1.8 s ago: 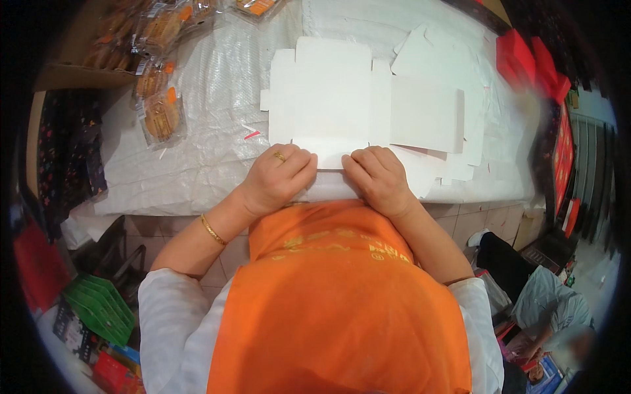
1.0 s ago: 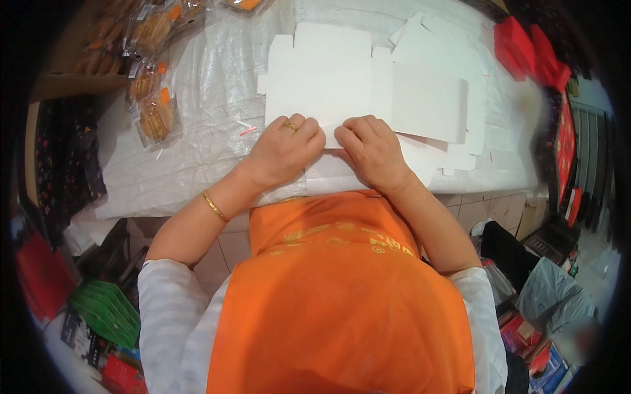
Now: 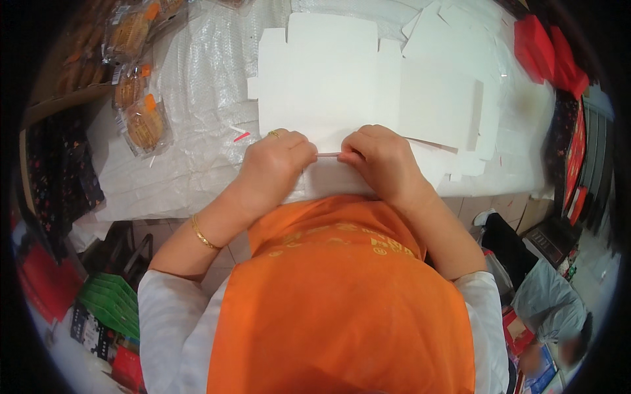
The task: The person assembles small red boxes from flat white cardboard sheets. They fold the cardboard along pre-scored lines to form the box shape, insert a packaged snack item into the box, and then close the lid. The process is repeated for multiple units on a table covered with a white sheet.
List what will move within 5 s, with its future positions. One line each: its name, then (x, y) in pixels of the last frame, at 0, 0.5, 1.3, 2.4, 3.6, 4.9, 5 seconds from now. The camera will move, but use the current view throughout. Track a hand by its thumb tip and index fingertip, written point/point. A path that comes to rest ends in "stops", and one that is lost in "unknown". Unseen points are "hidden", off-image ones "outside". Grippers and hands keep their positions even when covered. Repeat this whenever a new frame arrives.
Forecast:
left hand: (308, 158)/(310, 154) (313, 149)/(301, 144) (339, 147)/(340, 144) (340, 145)/(340, 136) (355, 160)/(350, 154) (302, 175)/(301, 162) (300, 173)/(300, 162)
right hand: (347, 156)/(352, 150) (346, 146)/(362, 141) (391, 152)/(395, 123) (383, 146)/(383, 137) (373, 164)/(361, 139) (321, 168)/(321, 167) (321, 167)/(321, 168)

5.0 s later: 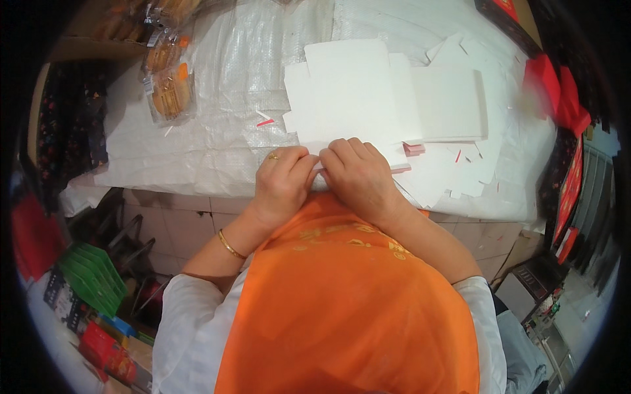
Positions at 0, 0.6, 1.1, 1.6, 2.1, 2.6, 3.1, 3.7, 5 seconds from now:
flat white cardboard box blanks with red undersides: (373, 106) (376, 103) (389, 111) (387, 90) (402, 96) (402, 90) (404, 87) (405, 81) (401, 95)
left hand: (312, 170)/(315, 158) (311, 154)/(297, 149) (311, 144)/(298, 142) (367, 173)/(352, 169) (340, 150)/(368, 138) (358, 156)/(378, 143) (379, 136)/(378, 124) (370, 131)/(375, 120) (364, 145)/(362, 136)
right hand: (333, 167)/(334, 167) (335, 154)/(333, 149) (325, 146)/(326, 143) (382, 183)/(383, 158) (411, 169)/(414, 165) (402, 168)/(401, 153) (393, 141)/(407, 142) (410, 153)/(416, 148) (381, 144)/(387, 141)

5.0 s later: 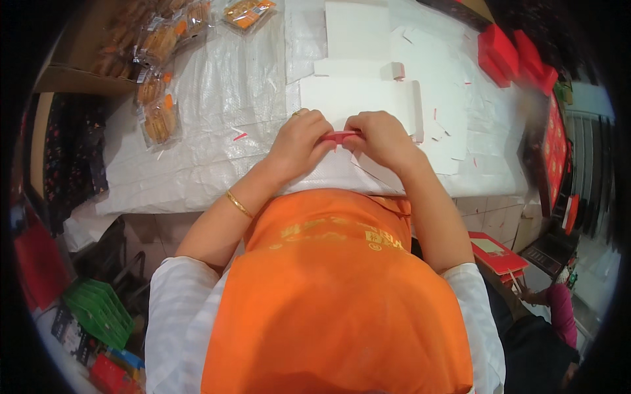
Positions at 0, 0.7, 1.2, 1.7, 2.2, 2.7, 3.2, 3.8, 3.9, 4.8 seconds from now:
flat white cardboard box blanks with red undersides: (356, 93) (357, 95) (356, 97) (358, 100) (351, 101) (352, 100) (353, 101) (355, 100) (356, 100) (355, 108)
left hand: (331, 144)/(327, 136) (314, 153)/(322, 147) (321, 166)/(325, 153) (317, 167)/(328, 161) (329, 167)/(326, 164) (315, 167)/(330, 164) (305, 162)/(320, 153) (325, 174)/(339, 169) (334, 175)/(347, 170) (315, 163)/(345, 142)
right hand: (348, 141)/(353, 138) (355, 162)/(349, 154) (355, 169)/(347, 159) (353, 175)/(344, 165) (353, 176)/(356, 175) (357, 202)/(358, 195) (360, 195)/(354, 181) (347, 190)/(354, 178) (345, 187)/(358, 177) (384, 178)/(386, 173)

